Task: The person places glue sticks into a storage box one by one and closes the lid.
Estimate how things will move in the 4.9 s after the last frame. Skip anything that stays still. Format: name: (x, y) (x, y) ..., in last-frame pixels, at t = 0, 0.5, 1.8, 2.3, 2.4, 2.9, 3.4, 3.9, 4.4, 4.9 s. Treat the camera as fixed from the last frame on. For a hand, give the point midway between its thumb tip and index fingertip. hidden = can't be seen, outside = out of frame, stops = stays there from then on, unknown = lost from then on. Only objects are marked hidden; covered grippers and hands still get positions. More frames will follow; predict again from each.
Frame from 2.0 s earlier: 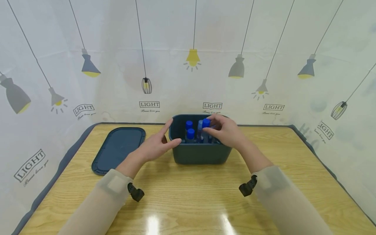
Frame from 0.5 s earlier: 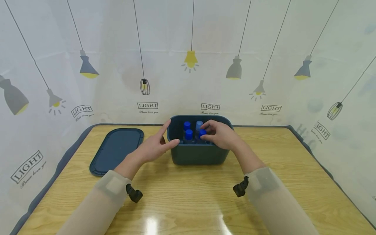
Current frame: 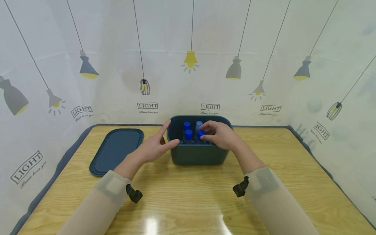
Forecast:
left hand: (176, 129) (176, 129) (176, 129) (176, 129) (176, 129) (176, 129) (155, 128) (121, 137) (103, 152) (98, 158)
right hand: (200, 133) (200, 133) (219, 122) (227, 130) stops

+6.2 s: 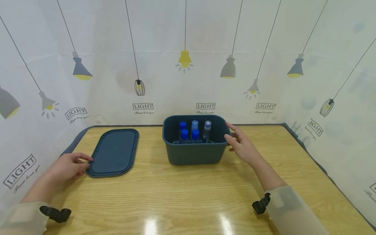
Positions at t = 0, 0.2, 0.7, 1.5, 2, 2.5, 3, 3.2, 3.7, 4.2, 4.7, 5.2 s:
dark blue plastic box lid: (113, 152) (112, 152) (112, 148) (116, 142) (124, 123) (137, 107) (156, 102) (164, 101) (177, 97) (189, 99) (198, 108) (197, 119)
left hand: (96, 161) (93, 158) (94, 153) (97, 142) (101, 127) (113, 112) (132, 103) (140, 100) (153, 97) (166, 97) (175, 106) (176, 124)
right hand: (224, 128) (224, 128) (224, 128) (224, 128) (225, 128) (225, 128) (225, 128) (225, 128) (225, 128) (230, 110) (223, 106) (223, 122)

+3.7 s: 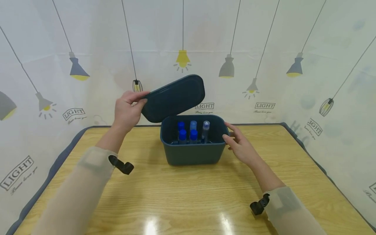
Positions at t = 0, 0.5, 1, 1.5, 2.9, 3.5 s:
dark blue plastic box lid: (173, 99) (186, 100) (196, 108) (195, 120) (194, 130) (194, 130)
left hand: (150, 97) (164, 98) (173, 107) (174, 124) (173, 142) (169, 128)
right hand: (224, 128) (228, 110) (221, 106) (222, 122) (222, 139) (221, 128)

